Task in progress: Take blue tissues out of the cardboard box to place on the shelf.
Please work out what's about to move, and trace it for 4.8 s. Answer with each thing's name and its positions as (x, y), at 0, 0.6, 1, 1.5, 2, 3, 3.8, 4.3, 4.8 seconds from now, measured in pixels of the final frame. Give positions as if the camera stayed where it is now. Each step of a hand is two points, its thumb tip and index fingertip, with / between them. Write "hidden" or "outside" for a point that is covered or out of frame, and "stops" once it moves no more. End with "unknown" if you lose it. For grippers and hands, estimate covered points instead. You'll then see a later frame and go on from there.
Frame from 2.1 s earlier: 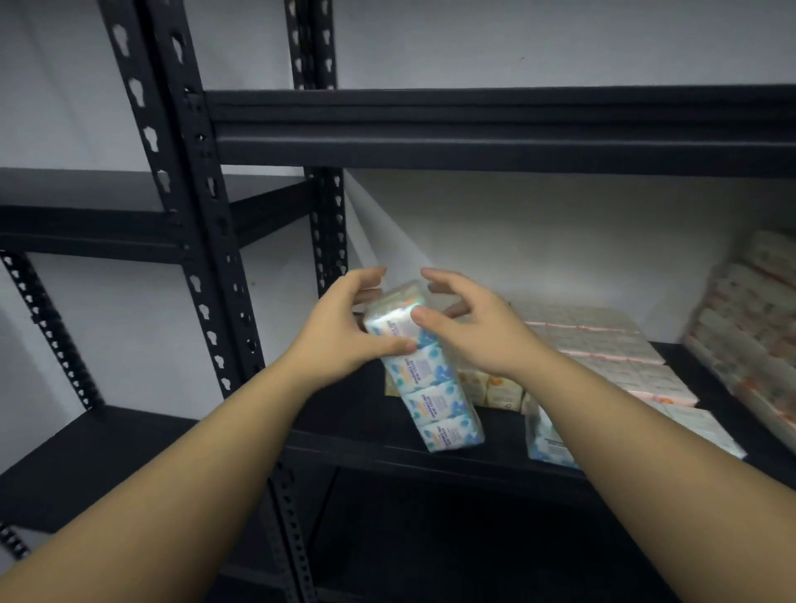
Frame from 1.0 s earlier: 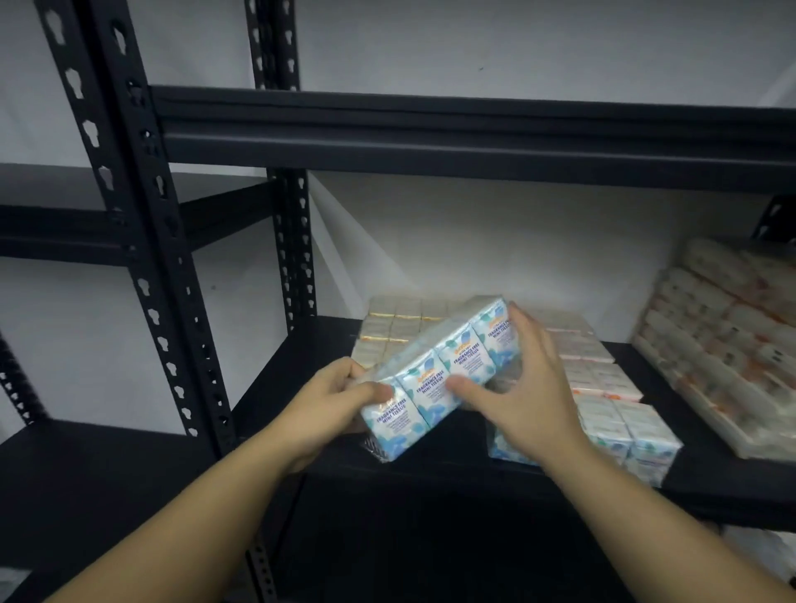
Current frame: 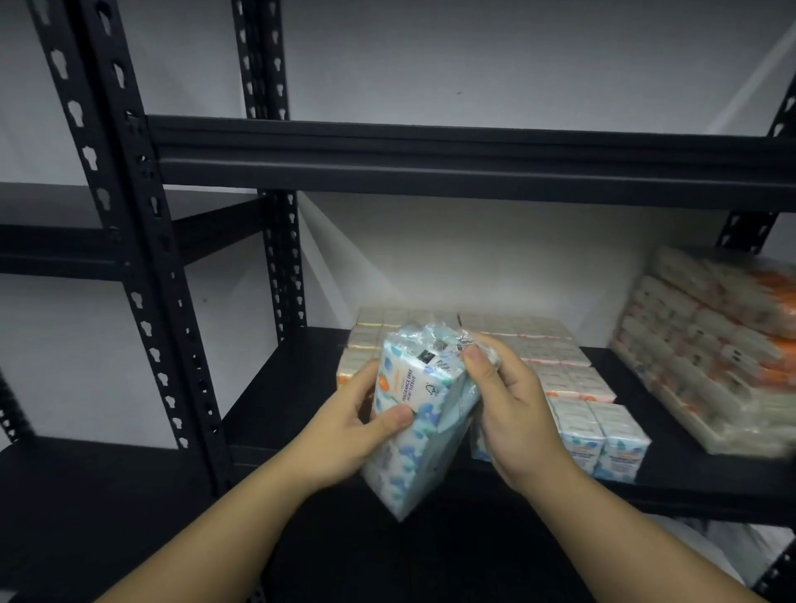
blue tissue multipack: (420, 416) (419, 426) (388, 424) (402, 417) (412, 414) (416, 408) stops
blue tissue multipack: (566, 435) (566, 435) (566, 435) (566, 435) (566, 434) (635, 379) (718, 395) (703, 375) (614, 415)
left hand: (415, 408)/(411, 370) (421, 423)/(416, 385) (347, 445)/(353, 388) (374, 431)/(361, 368) (403, 430)/(380, 369) (607, 408)/(580, 373) (646, 453)/(638, 357) (604, 413)/(587, 338) (536, 414)/(521, 377)
right hand: (465, 345)/(445, 338) (465, 367)/(466, 332) (442, 441)/(448, 383) (463, 444)/(482, 380) (514, 455)/(524, 388) (625, 377)/(605, 359) (765, 357)/(739, 336) (763, 392)/(771, 358) (660, 432)/(665, 396)

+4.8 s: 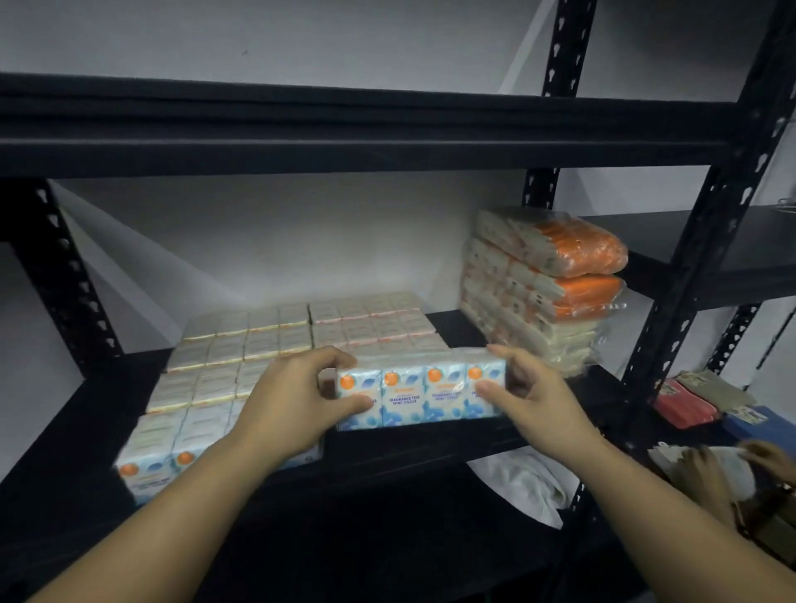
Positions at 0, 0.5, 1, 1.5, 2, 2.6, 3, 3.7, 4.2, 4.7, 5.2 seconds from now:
blue tissue multipack: (211, 445) (211, 445) (220, 435) (222, 431) (227, 417) (229, 426) (267, 421) (298, 416) stops
blue tissue multipack: (420, 389) (402, 410) (402, 409) (397, 403) (394, 392) (395, 394) (419, 391) (452, 383) stops
yellow tissue multipack: (226, 385) (226, 385) (226, 385) (226, 385) (235, 365) (239, 370) (263, 368) (294, 364) stops
yellow tissue multipack: (240, 348) (240, 348) (240, 348) (240, 348) (240, 348) (240, 348) (240, 348) (240, 348) (246, 338) (250, 339) (274, 333)
yellow tissue multipack: (246, 321) (246, 321) (246, 321) (246, 321) (246, 321) (246, 321) (246, 321) (246, 321) (246, 313) (250, 312) (273, 309)
pink tissue multipack: (392, 348) (392, 348) (392, 348) (392, 348) (381, 343) (383, 346) (403, 344) (433, 340) stops
pink tissue multipack: (373, 328) (373, 328) (373, 328) (373, 328) (373, 328) (373, 328) (373, 328) (373, 328) (373, 328) (373, 328) (386, 316)
pink tissue multipack: (364, 306) (364, 306) (364, 306) (364, 306) (364, 306) (364, 306) (364, 306) (364, 306) (364, 306) (364, 306) (381, 298)
left hand: (371, 399)/(354, 364) (320, 442)/(305, 381) (299, 447)/(286, 378) (287, 446)/(263, 367) (288, 431)/(264, 356) (222, 397)/(202, 367) (247, 386)/(219, 368) (238, 371)/(220, 351) (228, 344)/(209, 332) (243, 336)/(229, 318) (260, 335)/(259, 324)
right hand: (482, 385)/(484, 350) (420, 419)/(433, 364) (385, 432)/(407, 369) (342, 439)/(355, 349) (339, 425)/(351, 343) (300, 423)/(326, 347) (331, 414)/(350, 346) (324, 381)/(351, 333) (310, 367)/(344, 327) (310, 367)/(346, 327) (305, 371)/(366, 310)

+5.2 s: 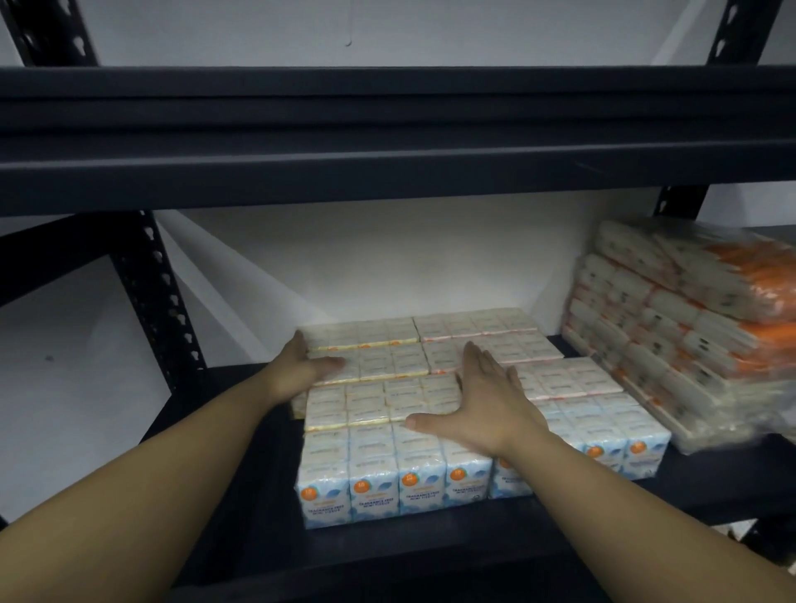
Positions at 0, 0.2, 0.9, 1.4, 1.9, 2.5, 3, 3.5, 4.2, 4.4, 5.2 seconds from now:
yellow tissue multipack: (363, 363) (370, 362) (379, 362) (388, 361) (382, 362) stops
yellow tissue multipack: (359, 333) (368, 332) (375, 331) (383, 331) (376, 332) stops
pink tissue multipack: (491, 351) (500, 350) (509, 348) stops
pink tissue multipack: (478, 323) (483, 323) (492, 321) stops
left hand: (347, 364)/(346, 350) (358, 369)/(352, 347) (375, 369)/(371, 353) (383, 365)/(380, 346) (418, 356)/(386, 331) (411, 359)/(378, 341) (451, 378)/(439, 355) (446, 380)/(433, 354) (479, 476)/(455, 392) (482, 474)/(449, 390) (480, 478)/(444, 392)
right hand: (406, 420)/(467, 341) (406, 420)/(472, 339) (447, 416)/(477, 346) (446, 417)/(481, 352) (448, 416)/(479, 354) (447, 417)/(482, 352) (446, 417)/(485, 353) (450, 413)/(483, 353) (519, 440)/(503, 380) (521, 450)/(503, 379) (523, 469)/(494, 398)

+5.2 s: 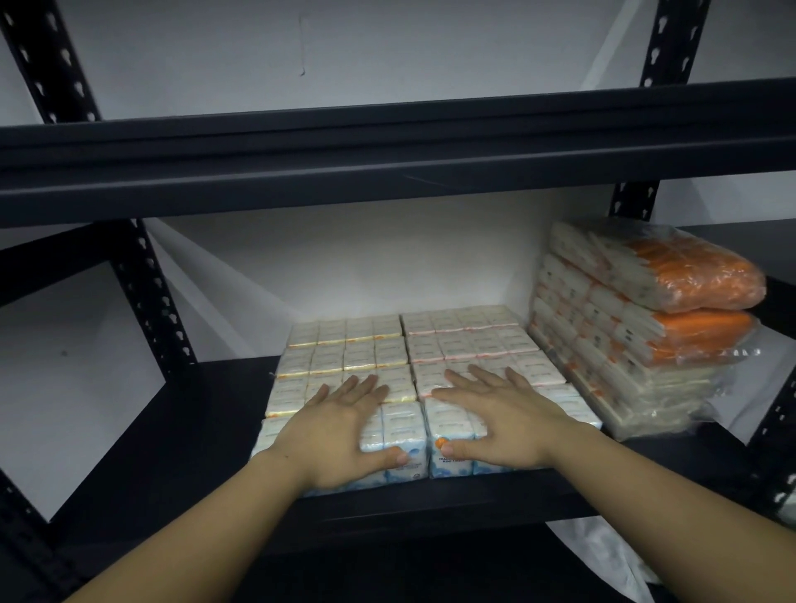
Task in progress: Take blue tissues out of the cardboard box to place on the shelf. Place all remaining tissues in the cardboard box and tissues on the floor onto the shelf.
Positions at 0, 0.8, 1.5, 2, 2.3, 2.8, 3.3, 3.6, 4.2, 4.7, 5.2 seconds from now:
left hand: (405, 454)/(388, 380) (405, 449)/(404, 392) (385, 460)/(377, 372) (381, 482)/(358, 380) (365, 476)/(354, 397) outside outside outside outside outside outside
right hand: (444, 447)/(431, 385) (448, 447)/(434, 395) (443, 457)/(449, 359) (440, 467)/(450, 368) (419, 468)/(447, 394) outside outside outside outside outside outside

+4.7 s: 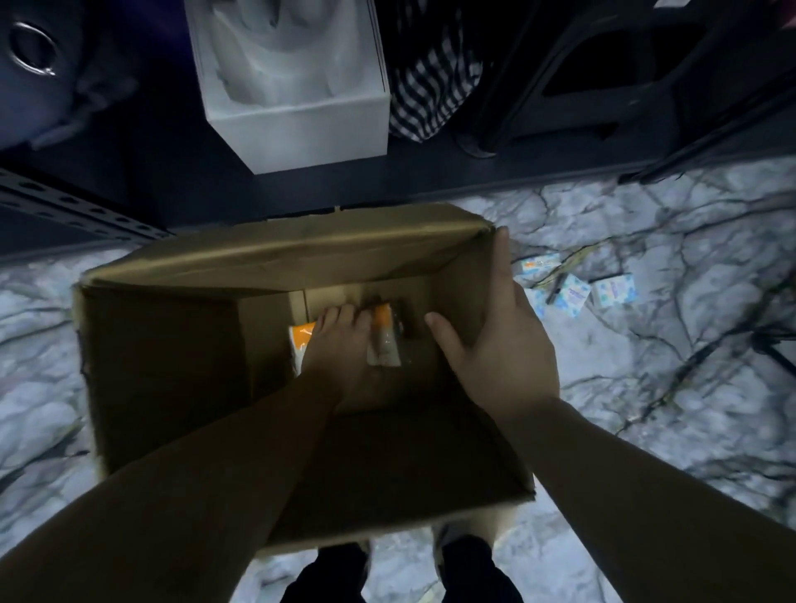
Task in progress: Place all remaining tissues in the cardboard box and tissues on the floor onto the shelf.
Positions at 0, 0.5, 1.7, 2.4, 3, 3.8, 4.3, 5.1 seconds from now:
flat orange and white tissue pack: (346, 342) (208, 441) hidden hidden hidden hidden hidden hidden
left hand: (387, 363)/(370, 312) (297, 520)/(265, 354) unknown
right hand: (433, 314)/(513, 227) (471, 370)/(532, 254) unknown

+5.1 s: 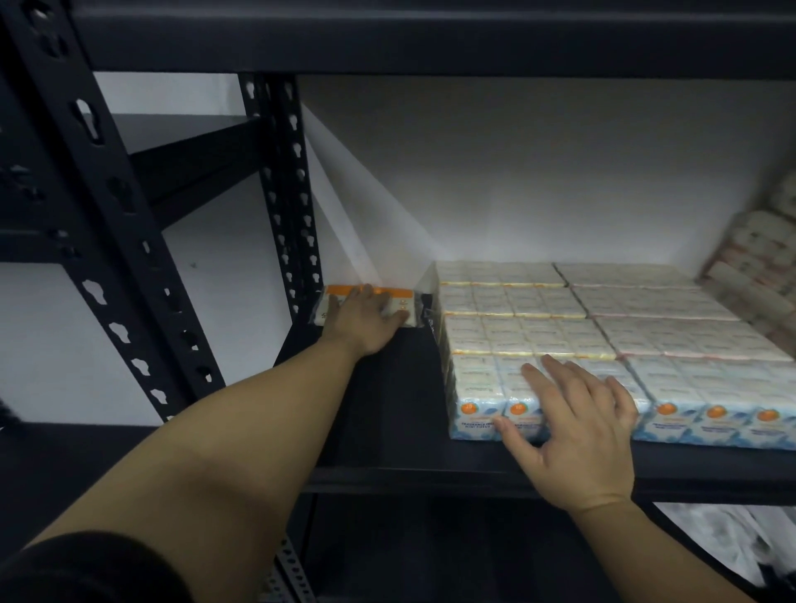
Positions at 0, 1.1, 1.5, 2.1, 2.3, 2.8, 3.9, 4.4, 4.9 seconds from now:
small blue tissue packet: hidden outside outside outside outside outside outside outside (649, 592)
left hand: (403, 309)/(387, 290) outside/(620, 568) outside outside outside outside outside outside outside
right hand: (503, 418)/(530, 373) outside/(698, 572) outside outside outside outside outside outside (644, 588)/(636, 536)

